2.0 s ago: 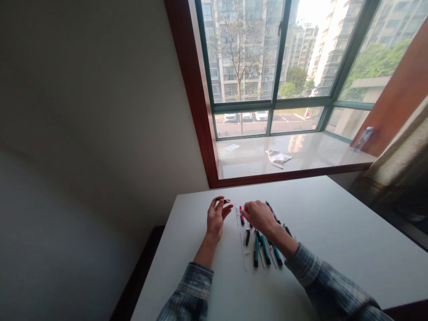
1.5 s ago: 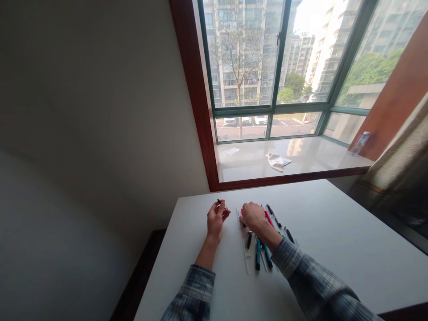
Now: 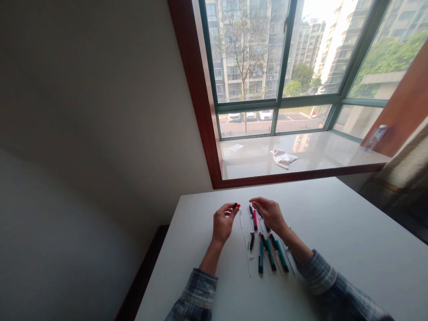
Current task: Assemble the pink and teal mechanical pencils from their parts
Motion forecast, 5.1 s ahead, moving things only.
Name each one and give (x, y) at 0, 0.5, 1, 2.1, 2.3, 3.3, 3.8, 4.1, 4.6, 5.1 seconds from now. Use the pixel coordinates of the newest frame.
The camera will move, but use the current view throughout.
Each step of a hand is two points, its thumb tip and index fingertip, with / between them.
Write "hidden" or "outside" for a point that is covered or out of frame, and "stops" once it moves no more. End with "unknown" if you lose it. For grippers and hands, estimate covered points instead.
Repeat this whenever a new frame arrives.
pink pencil barrel: (237, 207) (237, 213) (232, 207) stops
black pencil grip section: (234, 206) (241, 211) (228, 202) (228, 202) (228, 202) (223, 200) (226, 204) (228, 204) (228, 203) (231, 203)
thin white refill tube: (241, 219) (241, 219) (241, 219) (236, 187) (233, 190) (229, 194) (232, 197) (235, 197) (234, 198) (239, 199)
left hand: (239, 207)/(239, 205) (246, 212)/(246, 209) (235, 204)/(234, 201) (234, 204)/(233, 201) (234, 204)/(233, 201) (230, 202)/(229, 200) (232, 204)/(231, 202) (233, 205)/(233, 203) (234, 204)/(234, 202) (237, 205)/(236, 203)
right hand: (252, 202)/(248, 202) (248, 208)/(245, 205) (247, 208)/(247, 211) (233, 195)/(233, 193) (231, 198)/(232, 197) (241, 211)/(241, 214) (242, 184)/(242, 183) (239, 189)/(239, 184) (236, 195)/(235, 191) (231, 205)/(231, 202)

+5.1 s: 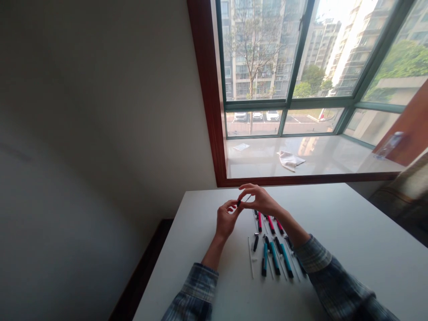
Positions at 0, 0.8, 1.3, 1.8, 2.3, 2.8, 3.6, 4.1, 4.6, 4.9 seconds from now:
black pencil grip section: (239, 202) (254, 190) (253, 192) (251, 194) (246, 199) stops
left hand: (245, 205)/(243, 202) (233, 203)/(235, 200) (234, 203)/(235, 201) (236, 204)/(238, 201) (239, 203)/(241, 202) (241, 204)/(242, 202) (240, 205)/(241, 202) (242, 205)/(245, 200) (240, 205)/(241, 200) (240, 206)/(241, 203)
right hand: (239, 204)/(238, 201) (253, 193)/(248, 187) (252, 195)/(248, 190) (248, 198)/(245, 194) (244, 200)/(243, 197) (242, 195)/(245, 200) (245, 200)/(244, 198) (243, 195)/(252, 205) (245, 200)/(246, 198) (245, 201)/(246, 199)

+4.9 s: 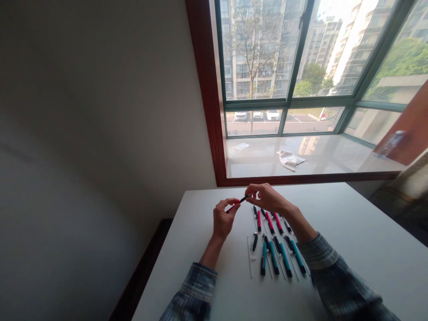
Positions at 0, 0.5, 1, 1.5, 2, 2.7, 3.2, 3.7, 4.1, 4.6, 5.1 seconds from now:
pink pencil barrel: (233, 206) (233, 206) (233, 206) (234, 206) (234, 207) (230, 193) (226, 197) (228, 208) (226, 210) (227, 209) (223, 210)
black pencil grip section: (243, 199) (243, 199) (242, 200) (244, 201) (243, 201) (243, 192) (232, 208) (227, 223) (228, 223) hidden hidden
black pencil grip section: (255, 210) (255, 210) (255, 210) (255, 210) (255, 210) (255, 210) (255, 210) (255, 210) (255, 210) (256, 208) (258, 201)
left hand: (240, 204)/(240, 201) (240, 203)/(239, 200) (240, 204)/(240, 202) (241, 205)/(241, 203) (240, 204)/(240, 203) (226, 195)/(230, 200) (230, 200)/(226, 196) (230, 210)/(229, 209) (228, 211)/(228, 207) (229, 211)/(229, 205) (222, 212)/(226, 204)
right hand: (245, 200)/(245, 198) (243, 201)/(244, 197) (242, 200)/(245, 199) (243, 196)/(251, 203) (243, 195)/(251, 202) (241, 189)/(246, 193) (231, 214)/(237, 216) (249, 198)/(251, 201) (259, 212)/(251, 199) (258, 219)/(251, 202) (258, 210)/(254, 197)

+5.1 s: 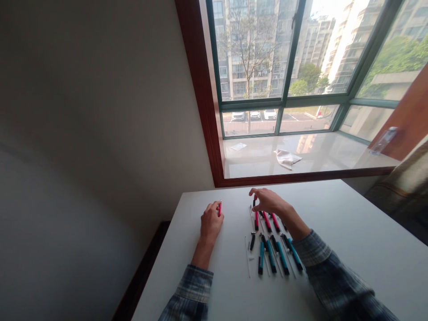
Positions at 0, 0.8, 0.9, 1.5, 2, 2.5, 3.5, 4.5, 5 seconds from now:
black pencil grip section: (254, 201) (231, 203) (232, 204) (235, 207) (234, 206) (234, 206) (238, 204) (255, 216) (255, 214)
small metal pencil tip: hidden (251, 206) (251, 206) (252, 207) (239, 201) (239, 202) (242, 201) hidden hidden
left hand: (219, 213)/(223, 205) (234, 206)/(231, 204) (234, 207)/(232, 204) (236, 209)/(237, 207) (234, 207)/(236, 204) (235, 207)/(237, 205) (237, 207)/(238, 205) (255, 219)/(257, 217) (256, 217)/(258, 216)
right hand: (254, 210)/(250, 197) (246, 201)/(244, 196) (251, 204)/(250, 200) (253, 207)/(252, 205) (239, 203)/(238, 201) (238, 199)/(243, 206) (251, 200)/(248, 201) (259, 211)/(261, 216) (259, 214)/(262, 219)

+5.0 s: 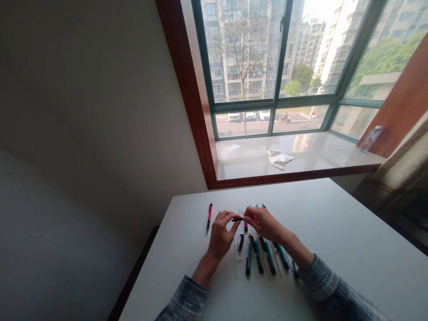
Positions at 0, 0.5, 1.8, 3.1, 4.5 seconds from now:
black pencil grip section: (237, 218) (237, 219) (226, 211) (227, 212) (234, 217)
pink pencil barrel: (245, 226) hidden (245, 220) (232, 217) (232, 219)
left hand: (240, 221)/(242, 219) (235, 215)/(233, 210) (233, 214)/(231, 210) (233, 215)/(233, 214) (237, 219)/(237, 215)
right hand: (243, 217)/(246, 222) (239, 218)/(240, 229) (244, 234)/(239, 209) (243, 218)/(240, 209) (240, 213)/(240, 213)

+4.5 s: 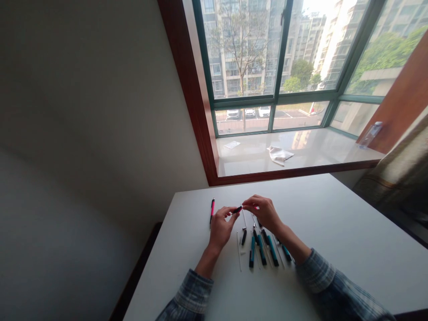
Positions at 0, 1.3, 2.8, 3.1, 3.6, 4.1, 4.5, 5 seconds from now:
black pencil grip section: (237, 210) (233, 209) (245, 212) (243, 213) (239, 212) (230, 206) (220, 204) (236, 206)
pink pencil barrel: (235, 213) (236, 209) (244, 214) (244, 215) (237, 215) (233, 205) (223, 203) (232, 210)
thin white refill tube: (244, 218) (244, 218) (244, 218) (244, 218) (244, 218) (244, 218) (235, 209) (254, 194)
left hand: (240, 212)/(240, 209) (237, 211)/(236, 207) (248, 215)/(246, 210) (247, 216)/(245, 211) (243, 215)/(242, 211) (234, 208)/(232, 204) (224, 205)/(223, 202) (239, 208)/(238, 205)
right hand: (243, 206)/(243, 207) (252, 206)/(250, 207) outside (280, 261)/(277, 256) (245, 210)/(243, 208) (244, 210)/(246, 209) (240, 209)/(241, 212) (251, 191)/(253, 192)

